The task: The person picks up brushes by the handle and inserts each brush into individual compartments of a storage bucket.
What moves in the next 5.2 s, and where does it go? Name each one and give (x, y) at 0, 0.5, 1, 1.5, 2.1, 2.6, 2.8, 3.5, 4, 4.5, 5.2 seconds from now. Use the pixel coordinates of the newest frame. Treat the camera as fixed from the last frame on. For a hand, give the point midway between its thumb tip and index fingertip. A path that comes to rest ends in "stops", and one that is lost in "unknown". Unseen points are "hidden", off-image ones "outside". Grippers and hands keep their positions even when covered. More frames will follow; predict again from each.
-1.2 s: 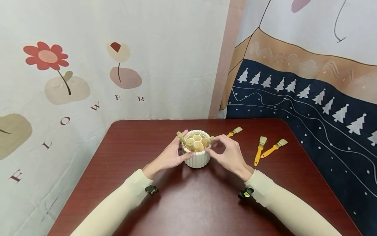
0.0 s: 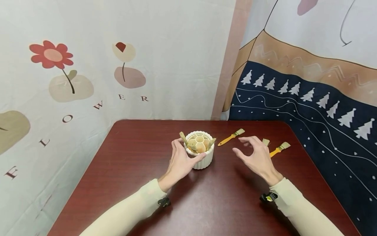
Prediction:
yellow-handled brush: (266, 143) (266, 143) (262, 152) (259, 153) (259, 153) (257, 150) (257, 149) (254, 146) (251, 145) stops
right hand: (232, 145) (246, 146) (253, 150) (249, 150) (251, 147) (249, 144) (249, 142) (245, 136) (239, 135) (235, 133) (232, 130)

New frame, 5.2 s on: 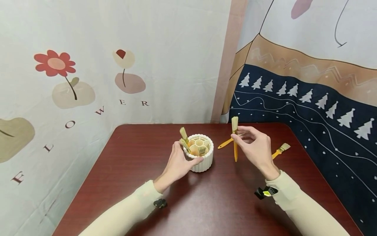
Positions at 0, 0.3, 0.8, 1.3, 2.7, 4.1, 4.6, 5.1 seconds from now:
yellow-handled brush: (235, 140) (231, 138) (225, 135) (217, 137) (210, 146) (208, 148) (203, 150) (203, 150)
right hand: (230, 132) (227, 131) (221, 131) (216, 136) (207, 149) (208, 150) (221, 148) (241, 145)

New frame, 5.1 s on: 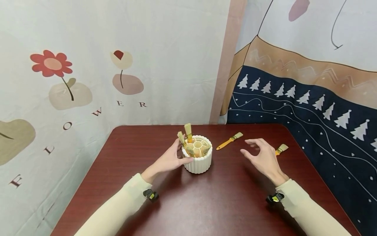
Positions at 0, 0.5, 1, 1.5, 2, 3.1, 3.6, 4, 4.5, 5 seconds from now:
yellow-handled brush: (278, 152) (278, 152) (273, 155) (277, 155) (277, 155) (275, 151) (265, 147) (258, 144) (249, 142) (240, 139)
right hand: (239, 146) (259, 149) (266, 154) (269, 155) (270, 152) (268, 146) (260, 139) (253, 136) (246, 135) (236, 134)

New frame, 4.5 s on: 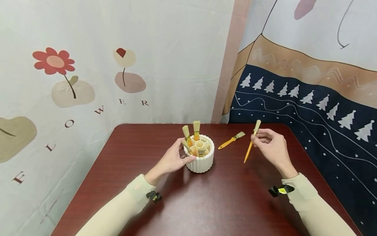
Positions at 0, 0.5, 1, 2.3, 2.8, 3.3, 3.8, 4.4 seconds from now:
yellow-handled brush: (252, 142) (243, 138) (233, 135) (214, 144) (212, 145) (211, 147) (211, 147) (209, 149)
right hand: (248, 134) (239, 134) (231, 132) (210, 143) (206, 148) (205, 151) (206, 151) (216, 146)

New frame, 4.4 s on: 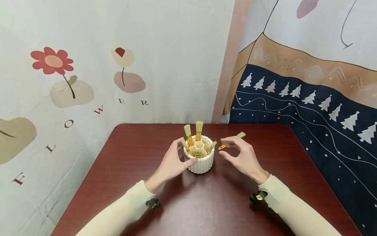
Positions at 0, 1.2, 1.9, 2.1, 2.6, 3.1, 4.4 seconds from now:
yellow-handled brush: (232, 141) (232, 143) (239, 146) (239, 145) (239, 146) (240, 145) (245, 143)
right hand: (216, 147) (226, 145) (233, 146) (234, 145) (234, 137) (234, 140) (237, 137)

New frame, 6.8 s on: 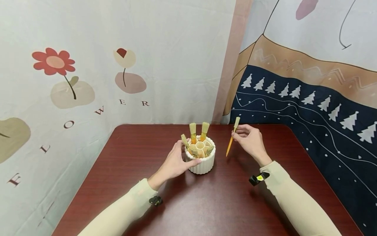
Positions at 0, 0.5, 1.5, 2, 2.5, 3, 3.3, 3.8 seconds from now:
yellow-handled brush: (233, 136) (231, 133) (229, 128) (226, 130) (222, 135) (220, 137) (217, 140) (214, 143)
right hand: (229, 131) (227, 129) (228, 125) (224, 128) (220, 132) (216, 137) (213, 139) (209, 144)

